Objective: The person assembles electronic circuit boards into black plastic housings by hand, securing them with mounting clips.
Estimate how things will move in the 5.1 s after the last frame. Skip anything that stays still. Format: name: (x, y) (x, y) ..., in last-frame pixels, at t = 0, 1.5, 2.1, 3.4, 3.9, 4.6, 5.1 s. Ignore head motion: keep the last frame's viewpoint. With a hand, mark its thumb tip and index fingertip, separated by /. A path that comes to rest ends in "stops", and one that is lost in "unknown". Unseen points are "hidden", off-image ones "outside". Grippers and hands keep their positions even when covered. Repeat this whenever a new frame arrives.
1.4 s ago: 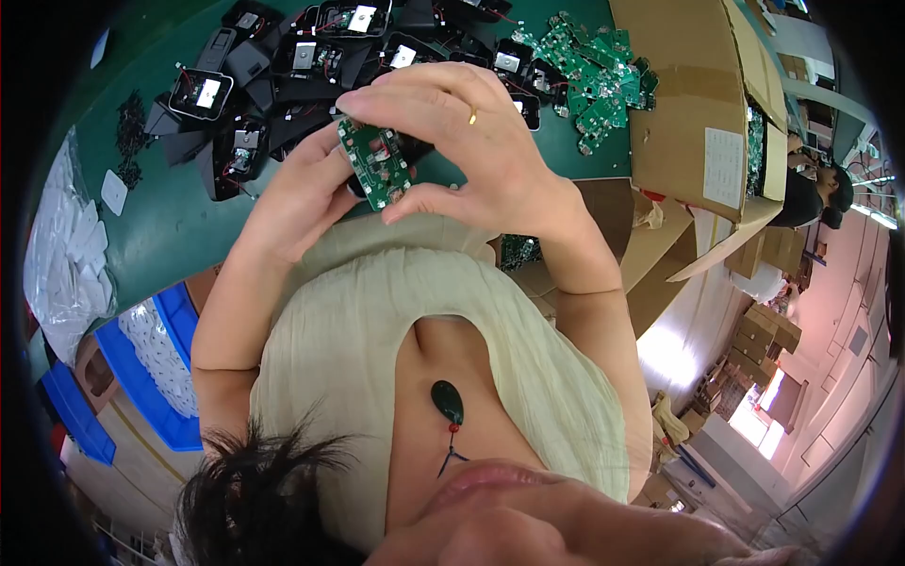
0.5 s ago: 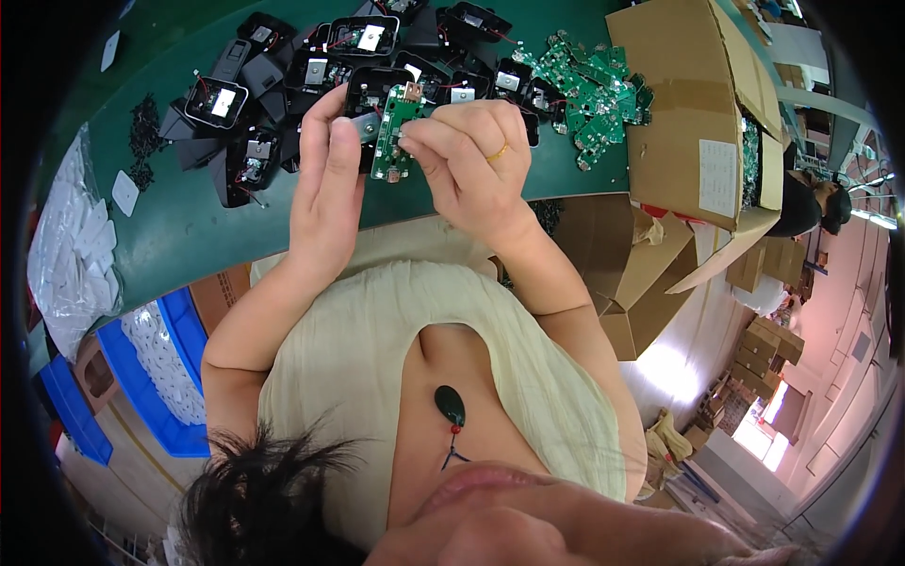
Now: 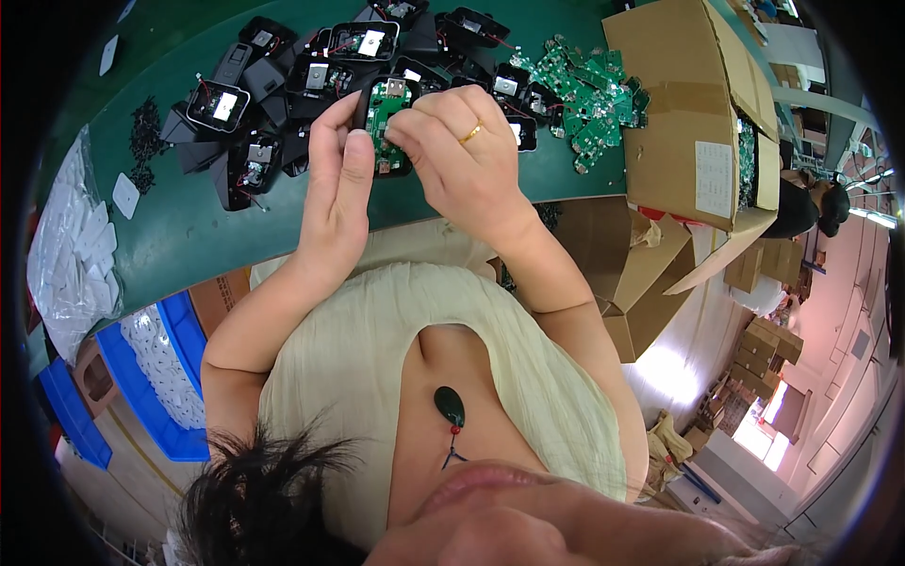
black plastic housing: (382, 125) outside hidden hidden outside outside outside
green circuit board: (387, 125) outside hidden hidden hidden hidden hidden
black plastic housing: hidden outside outside outside outside outside (467, 37)
left hand: (355, 134)/(365, 98) outside outside outside outside outside (404, 48)/(422, 14)
right hand: (404, 143)/(401, 122) outside outside outside outside outside (423, 83)/(459, 7)

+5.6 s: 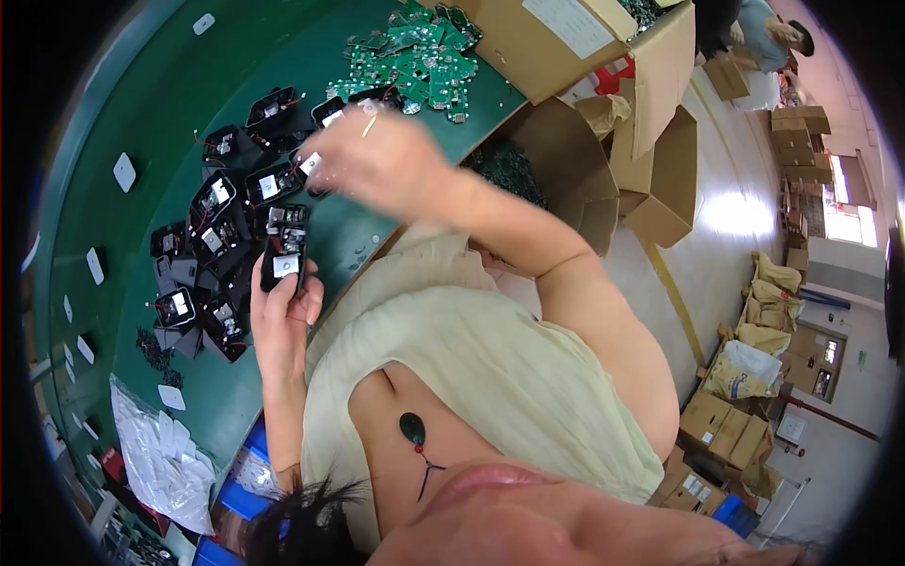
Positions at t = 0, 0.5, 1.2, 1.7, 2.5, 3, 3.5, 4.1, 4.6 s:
black plastic housing: (286, 249) (281, 289) (253, 283) (252, 299) (263, 289) (245, 292) (227, 291) stops
green circuit board: hidden (412, 25) (273, 236) (265, 268) (282, 253) (272, 253) (254, 254) stops
left hand: (288, 270)/(282, 242) (282, 284)/(282, 253) (257, 254)/(265, 241) (254, 256)/(258, 244) (294, 259)/(279, 242) (278, 252)/(256, 241) (256, 255)/(240, 244) (261, 255)/(239, 241) (257, 252)/(234, 237)
right hand: (324, 174)/(320, 163) (416, 20)/(417, 16) (304, 223)/(296, 206) (291, 246)/(283, 234) (286, 247)/(278, 231) (266, 230)/(258, 222) (262, 223)/(255, 218) (274, 229)/(259, 223) (285, 237)/(268, 232)

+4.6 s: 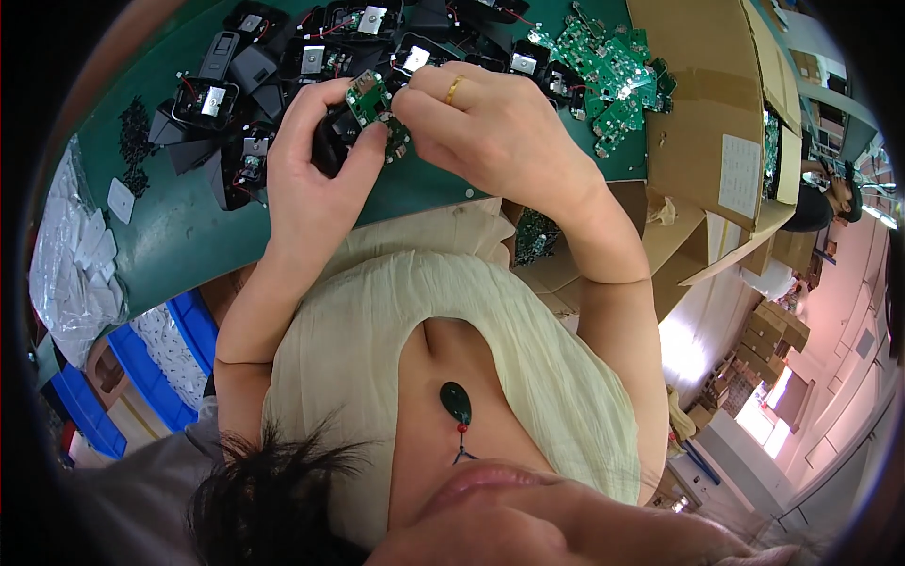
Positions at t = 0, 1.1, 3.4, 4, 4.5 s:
black plastic housing: (339, 139) (333, 141) (349, 117) (369, 133) (365, 107)
left hand: (373, 120)/(363, 83) (375, 120)/(361, 81) (369, 104)/(356, 71) (359, 97)/(397, 77) (371, 90)/(384, 65)
right hand: (419, 132)/(420, 115) (424, 114)/(421, 105) (409, 137)/(383, 75) (405, 180)/(356, 67) (377, 198)/(353, 107)

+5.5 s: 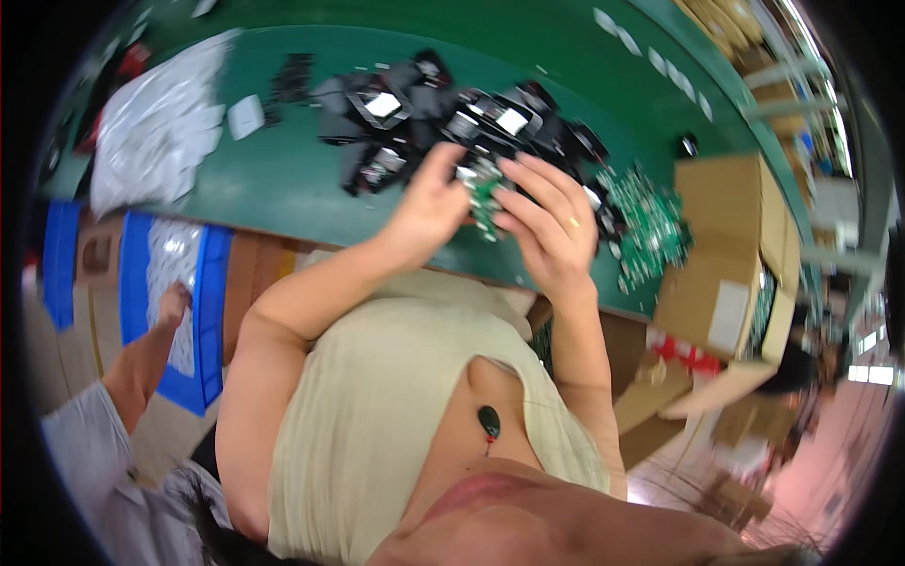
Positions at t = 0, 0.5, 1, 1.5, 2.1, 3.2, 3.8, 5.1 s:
black plastic housing: (474, 177) (495, 173) (503, 182) (508, 171) (570, 154) (632, 43) hidden (565, 16)
green circuit board: (485, 200) (503, 187) (502, 185) (500, 170) (555, 152) hidden hidden hidden
white cover plate: hidden hidden hidden hidden hidden (586, 27) (570, 32) (567, 20)
left hand: (477, 181)/(482, 154) (478, 173)/(484, 161) (486, 185)/(490, 158) (492, 176)/(496, 154) (556, 140)/(563, 126) (568, 22)/(592, 11) (554, 23)/(577, 3) (548, 14)/(542, 8)
right hand: (499, 214)/(506, 192) (516, 199)/(527, 189) (513, 208)/(519, 188) (524, 191)/(552, 153) (556, 172)/(572, 126) (628, 41)/(635, 41) (597, 30)/(603, 27) (594, 22)/(604, 20)

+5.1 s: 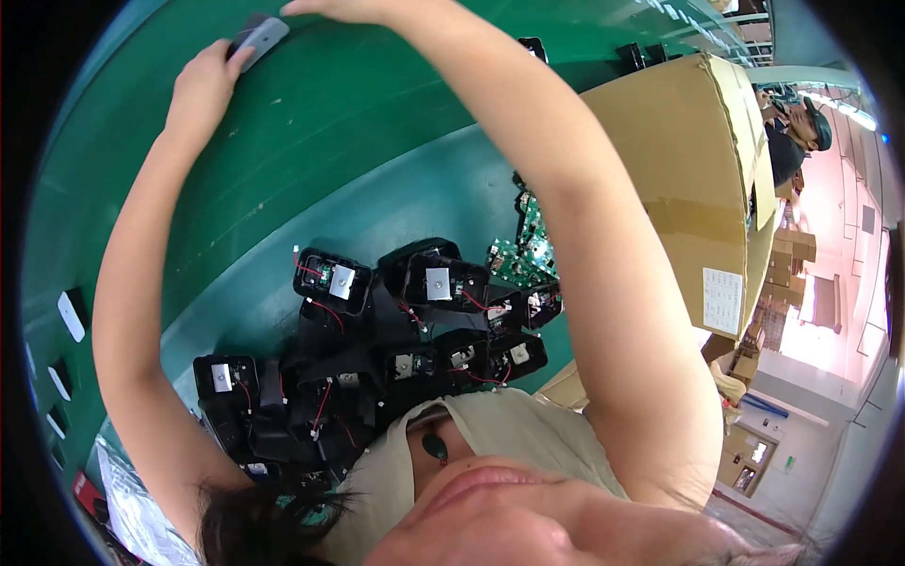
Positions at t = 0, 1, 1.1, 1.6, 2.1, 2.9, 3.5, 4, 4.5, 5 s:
black plastic housing: (256, 37) (135, 497) (135, 497) (135, 497) (135, 497) (135, 497) (135, 497) (135, 497) (135, 497) hidden
white cover plate: (263, 41) (122, 487) (122, 487) (122, 487) (122, 487) (122, 487) (122, 487) (122, 487) (122, 487) hidden
black plastic housing: (532, 51) (425, 419) (437, 439) (412, 475) (391, 425) (413, 444) (420, 438) (412, 447) (405, 448) (413, 453)
green circuit board: hidden hidden hidden (529, 172) (521, 298) (458, 468) (458, 459) (459, 465) (449, 463) (448, 469)
left hand: (240, 54)/(229, 50) (428, 430)/(424, 358) (408, 430)/(407, 371) (392, 455)/(400, 425) (407, 437)/(403, 415) (435, 465)/(430, 441) (460, 462)/(448, 440) (453, 468)/(433, 441) (450, 469)/(429, 453) (447, 476)/(439, 473)
right hand: (296, 6)/outside (451, 434)/(439, 423) (464, 462)/(465, 449) (525, 169)/(537, 153) (551, 317)/(530, 294) (487, 462)/(487, 448) (475, 452)/(476, 446) (485, 451)/(479, 446) (477, 446)/(477, 462) (474, 449)/(473, 464)

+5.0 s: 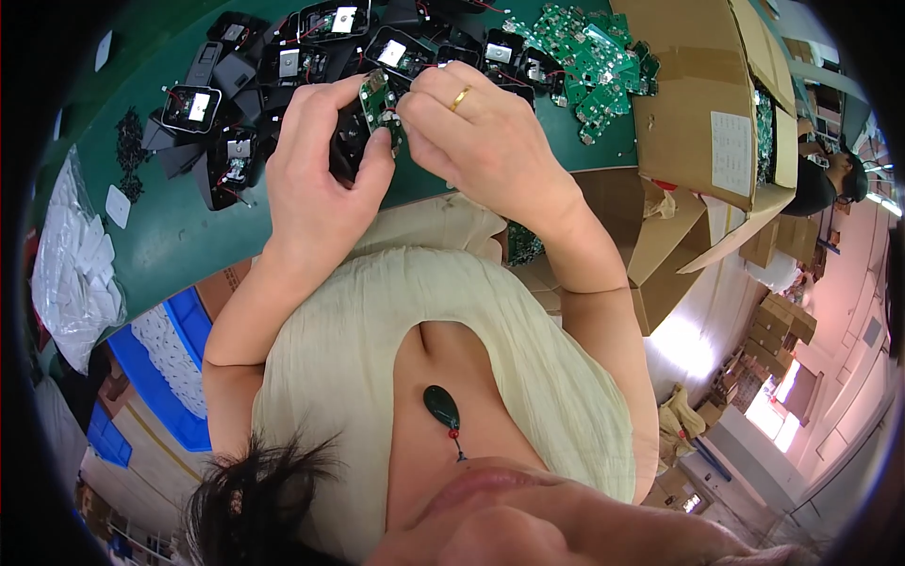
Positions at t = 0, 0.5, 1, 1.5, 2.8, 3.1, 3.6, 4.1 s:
black plastic housing: (351, 141) (355, 142) (353, 122) (355, 158) (333, 105) (344, 106) (343, 105) (350, 103)
green circuit board: (382, 110) (374, 100) (381, 99) (395, 145) (362, 109) (361, 103) (352, 105) (350, 103)
left hand: (375, 131)/(372, 81) (376, 133)/(373, 80) (357, 122)/(357, 77) (360, 153)/(377, 118) (326, 109)/(328, 68) (303, 114)/(331, 70) (318, 113)/(326, 78) (337, 103)/(325, 65)
right hand: (421, 129)/(413, 112) (410, 137)/(399, 125) (393, 143)/(361, 76) (402, 186)/(379, 96) (383, 116)/(382, 101) (383, 106)/(382, 94) (374, 113)/(363, 103) (355, 121)/(351, 48)

